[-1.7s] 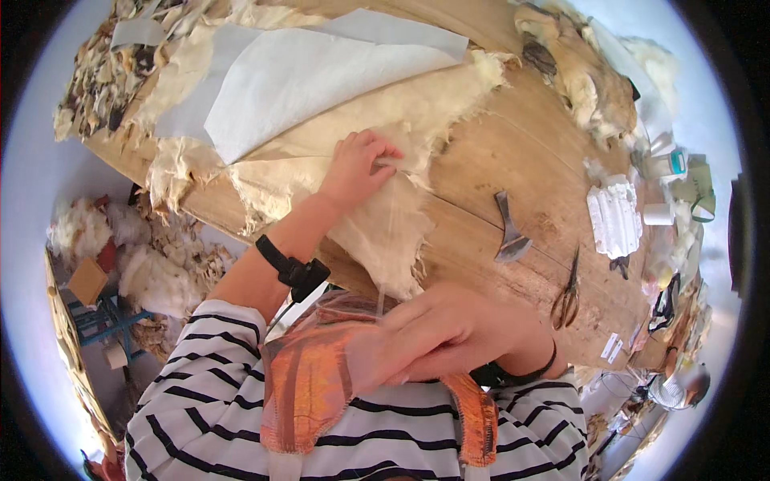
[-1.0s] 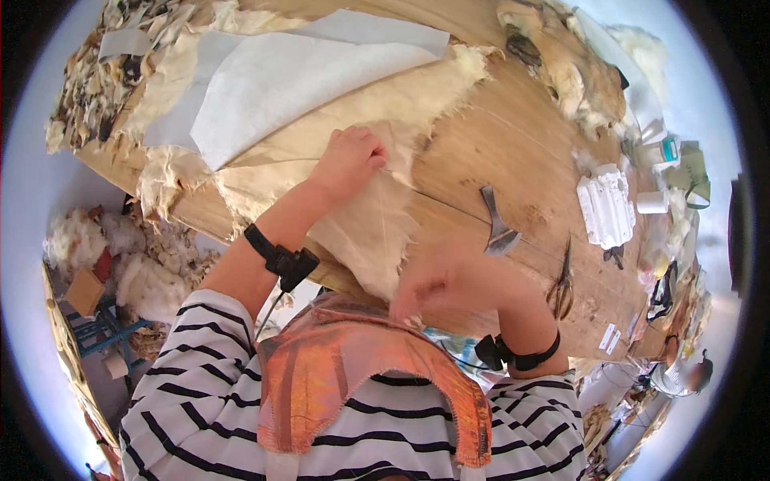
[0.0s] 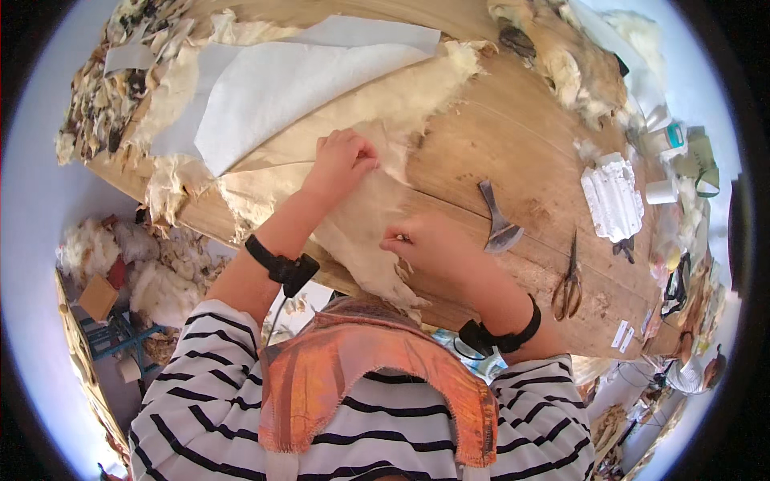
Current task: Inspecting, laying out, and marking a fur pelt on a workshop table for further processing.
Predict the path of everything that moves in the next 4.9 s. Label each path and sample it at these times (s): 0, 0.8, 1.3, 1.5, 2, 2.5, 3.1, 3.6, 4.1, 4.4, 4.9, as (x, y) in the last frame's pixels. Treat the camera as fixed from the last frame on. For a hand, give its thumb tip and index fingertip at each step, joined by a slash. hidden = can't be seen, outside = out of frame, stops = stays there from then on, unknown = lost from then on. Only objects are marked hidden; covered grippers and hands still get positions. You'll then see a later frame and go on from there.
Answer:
large cream fur pelt: (349, 120) (349, 120) (349, 120) (349, 120) (349, 120) (324, 160) (315, 168) (332, 161) (339, 143) stops
needle and thread: (383, 243) (451, 254) (368, 146) (317, 162) (320, 162) (316, 149) (302, 159) (283, 143) (338, 306) (311, 155) (260, 304)
left hand: (371, 158)/(370, 154) (414, 210)/(423, 213) (306, 166)/(309, 152) (315, 172)/(319, 154) (316, 170)/(316, 160) (314, 162)/(312, 158) (313, 162)/(312, 158) (314, 163)/(311, 159) (317, 165)/(315, 155) (320, 169)/(322, 161) (323, 157)/(319, 154)
right hand: (391, 247)/(391, 245) (470, 254)/(475, 256) (403, 148)/(396, 132) (340, 169)/(342, 154) (339, 171)/(344, 151) (331, 142)/(335, 139) (328, 169)/(316, 159) (344, 120)/(340, 120) (375, 310)/(368, 303) (330, 161)/(331, 166) (294, 293)/(288, 296)

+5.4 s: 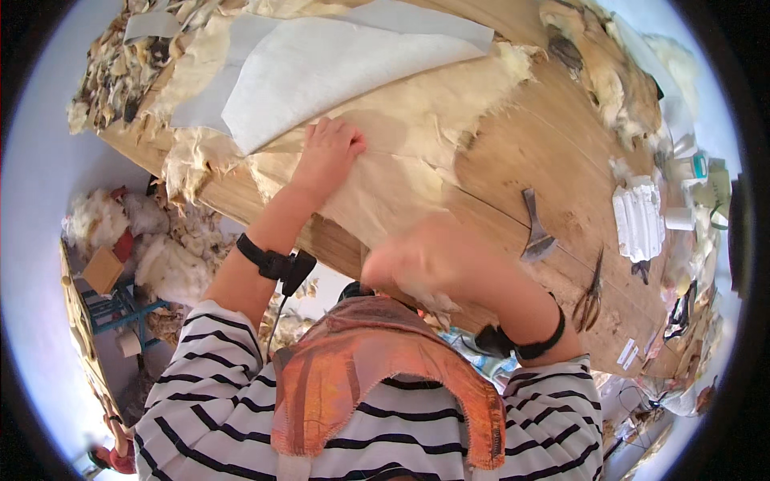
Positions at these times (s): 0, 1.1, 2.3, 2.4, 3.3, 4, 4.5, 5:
white paper pattern sheet: (327, 69) (318, 62) (342, 125) (350, 122) stops
large cream fur pelt: (379, 130) (379, 130) (438, 218) (438, 219) (383, 195) (434, 234) (434, 234) (430, 213)
flared metal skiving knife: (534, 228) (534, 228) (534, 228) (534, 228) (534, 228) (519, 214) (387, 231) (383, 258)
needle and thread: (365, 277) (573, 237) (581, 231) stops
left hand: (362, 147)/(357, 143) (248, 98)/(231, 86) (415, 194)/(438, 162) (426, 201)/(447, 169) (416, 210)/(437, 176) (398, 276)/(423, 245) (404, 250)/(414, 238) (400, 274)/(404, 257)
right hand: (386, 258)/(383, 259) (602, 227)/(613, 211) (416, 276)/(423, 258) (406, 275)/(412, 259) (387, 175)/(374, 171) (515, 221)/(529, 212) (400, 281)/(414, 256) (413, 294)/(415, 289)

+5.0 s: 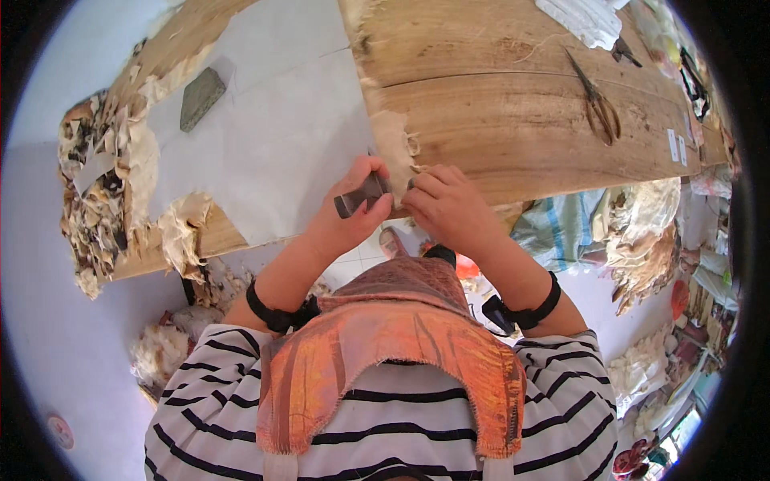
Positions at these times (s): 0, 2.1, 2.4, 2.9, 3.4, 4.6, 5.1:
white paper pattern sheet: (274, 126) (274, 126) (274, 126) (274, 126) (262, 112) (297, 114) (297, 114)
large cream fur pelt: (387, 135) (152, 168) stops
flared metal skiving knife: (363, 195) (364, 155) (415, 98) (337, 98) (357, 126) (264, 86) (220, 70)
flat grey-green stone: (201, 97) (201, 97) (201, 97) (201, 97) (201, 97) (201, 97) (233, 63)
left hand: (388, 198)/(381, 181) (405, 170)/(407, 139) (412, 207)/(410, 157) (348, 231)/(340, 187) (309, 173)/(301, 170) (277, 159)/(248, 135) unknown
right hand: (417, 210)/(413, 203) (420, 132)/(398, 92) (410, 126)/(407, 98) (337, 108)/(329, 92) (346, 138)/(337, 121) (264, 107)/(256, 89) (230, 70)/(215, 63)

